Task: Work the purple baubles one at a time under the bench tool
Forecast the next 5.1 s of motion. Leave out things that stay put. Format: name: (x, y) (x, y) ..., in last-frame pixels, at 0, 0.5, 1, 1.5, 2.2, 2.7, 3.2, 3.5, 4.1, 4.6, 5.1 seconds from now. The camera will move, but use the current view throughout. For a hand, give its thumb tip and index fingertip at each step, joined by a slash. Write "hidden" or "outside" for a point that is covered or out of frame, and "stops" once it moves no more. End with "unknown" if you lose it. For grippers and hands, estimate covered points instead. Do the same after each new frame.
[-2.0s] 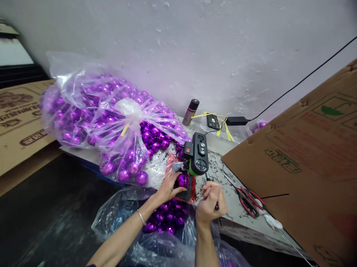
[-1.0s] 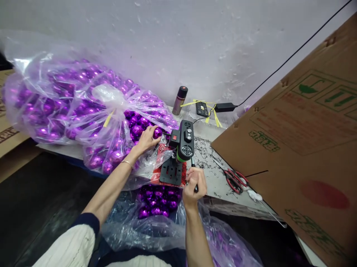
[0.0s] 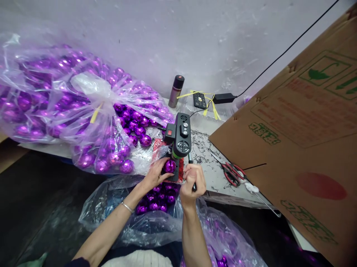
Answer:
purple bauble: (170, 166) (171, 163) (171, 164) (171, 163) (164, 180) hidden hidden hidden hidden hidden hidden
purple bauble: (146, 141) (146, 141) (146, 141) (146, 141) (146, 141) (147, 140) (151, 158) (161, 165) (169, 164) stops
left hand: (172, 175)/(170, 159) (173, 170)/(170, 156) (174, 171)/(170, 157) (173, 169)/(170, 156) (161, 180)/(161, 161) (152, 147)/(154, 135) (154, 159)/(154, 154) (164, 169)/(161, 158) (172, 172)/(169, 159) (171, 171)/(169, 157) (174, 168)/(171, 156)
right hand: (191, 171)/(182, 180) (191, 172)/(182, 181) (188, 178)/(178, 183) (187, 179)/(178, 183) (191, 172)/(183, 181) (190, 172)/(181, 181) (194, 166)/(186, 177) (194, 166)/(185, 176) (192, 169)/(183, 179) stops

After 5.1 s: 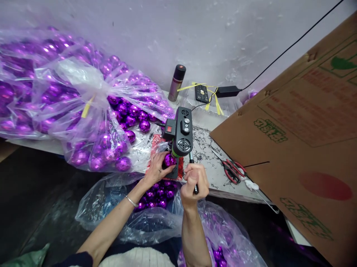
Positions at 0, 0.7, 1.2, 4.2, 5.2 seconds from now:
black drill press lever: (195, 183) (188, 184) (184, 183) (197, 176) (197, 176)
purple bauble: (144, 126) (144, 126) (144, 126) (132, 162) hidden
left hand: (174, 165)/(171, 153) (174, 165)/(170, 154) (175, 165)/(171, 153) (128, 161)/(145, 161) (131, 138)/(130, 131)
right hand: (192, 172)/(183, 180) (188, 179)/(178, 183) (185, 180)/(177, 183) unknown

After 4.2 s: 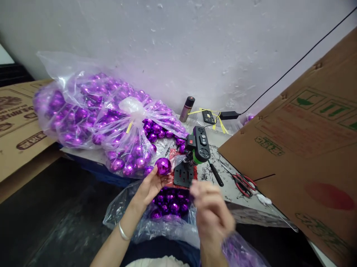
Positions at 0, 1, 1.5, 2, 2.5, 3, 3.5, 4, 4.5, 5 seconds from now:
black drill press lever: (217, 176) (217, 176) (217, 176) (217, 176) (217, 176) (217, 176) (217, 176) (216, 181) (208, 186) (207, 186)
purple bauble: (152, 149) (153, 149) (156, 149) (176, 172) (177, 167) (185, 169) (189, 170) stops
left hand: (159, 165)/(168, 168) (152, 150)/(151, 145) (159, 153)/(156, 143) (173, 169)/(172, 168) (174, 165)/(173, 163) (185, 176)/(181, 165) (189, 179)/(185, 166) stops

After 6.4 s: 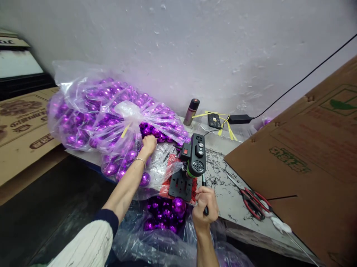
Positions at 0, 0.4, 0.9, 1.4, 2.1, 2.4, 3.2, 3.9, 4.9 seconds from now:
black drill press lever: (205, 203) (204, 203) (211, 202) (211, 202) (202, 205) (201, 205) (207, 203) (214, 200) (210, 202)
purple bauble: hidden (163, 146) (177, 175) (185, 179) (185, 179) (184, 179) (174, 206) hidden hidden
purple bauble: hidden hidden (165, 149) (165, 149) (165, 149) (165, 149) (169, 163) (172, 178) (181, 179)
left hand: (156, 139)/(153, 139) (165, 148)/(162, 142) (177, 177)/(173, 170) (187, 188)/(183, 174) (187, 188)/(183, 174) (187, 188)/(183, 174) (162, 164)/(162, 155) (175, 183)/(171, 166) (184, 187)/(182, 173)
right hand: (203, 194)/(195, 203) (202, 194)/(194, 201) (206, 190)/(199, 199) (206, 191)/(199, 199) (202, 200)/(192, 203) (202, 201)/(192, 203) (205, 192)/(196, 201) (210, 186)/(201, 197) (207, 190)/(199, 199)

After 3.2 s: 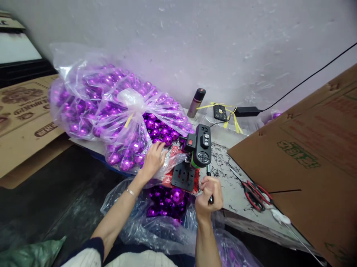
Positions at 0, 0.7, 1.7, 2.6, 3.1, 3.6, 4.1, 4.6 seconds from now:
black drill press lever: (210, 194) (219, 191) (214, 193) (205, 196) (204, 196) (204, 194) (216, 192) (211, 193)
purple bauble: (172, 155) (175, 169) (184, 171) (186, 172) (186, 172) (187, 172) (183, 185) hidden
left hand: (165, 155)/(165, 147) (177, 174)/(174, 158) (187, 178)/(185, 164) (190, 181)/(186, 166) (190, 181)/(186, 166) (191, 181)/(187, 165) (184, 194)/(181, 169) (168, 143)/(164, 136)
right hand: (209, 183)/(199, 191) (215, 178)/(205, 187) (211, 181)/(203, 190) (204, 190)/(195, 194) (205, 192)/(194, 193) (203, 190)/(193, 194) (214, 179)/(204, 188) (209, 183)/(200, 191)

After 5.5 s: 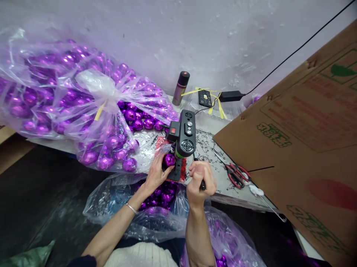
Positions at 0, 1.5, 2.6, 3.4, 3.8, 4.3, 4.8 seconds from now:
black drill press lever: (201, 179) (188, 186) (194, 183) (199, 181) (199, 182) (198, 183) (190, 185)
purple bauble: (158, 125) (158, 125) (164, 134) (166, 160) (172, 163) stops
left hand: (173, 166)/(168, 154) (176, 169)/(173, 155) (168, 139)/(166, 131) (171, 166)/(165, 154) (174, 170)/(171, 157) (176, 168)/(172, 155) (177, 170)/(173, 156)
right hand: (197, 167)/(188, 177) (189, 180)/(181, 185) (192, 174)/(183, 183) (196, 169)/(187, 179) (196, 171)/(187, 179) (194, 173)/(186, 181) (190, 182)/(181, 184)

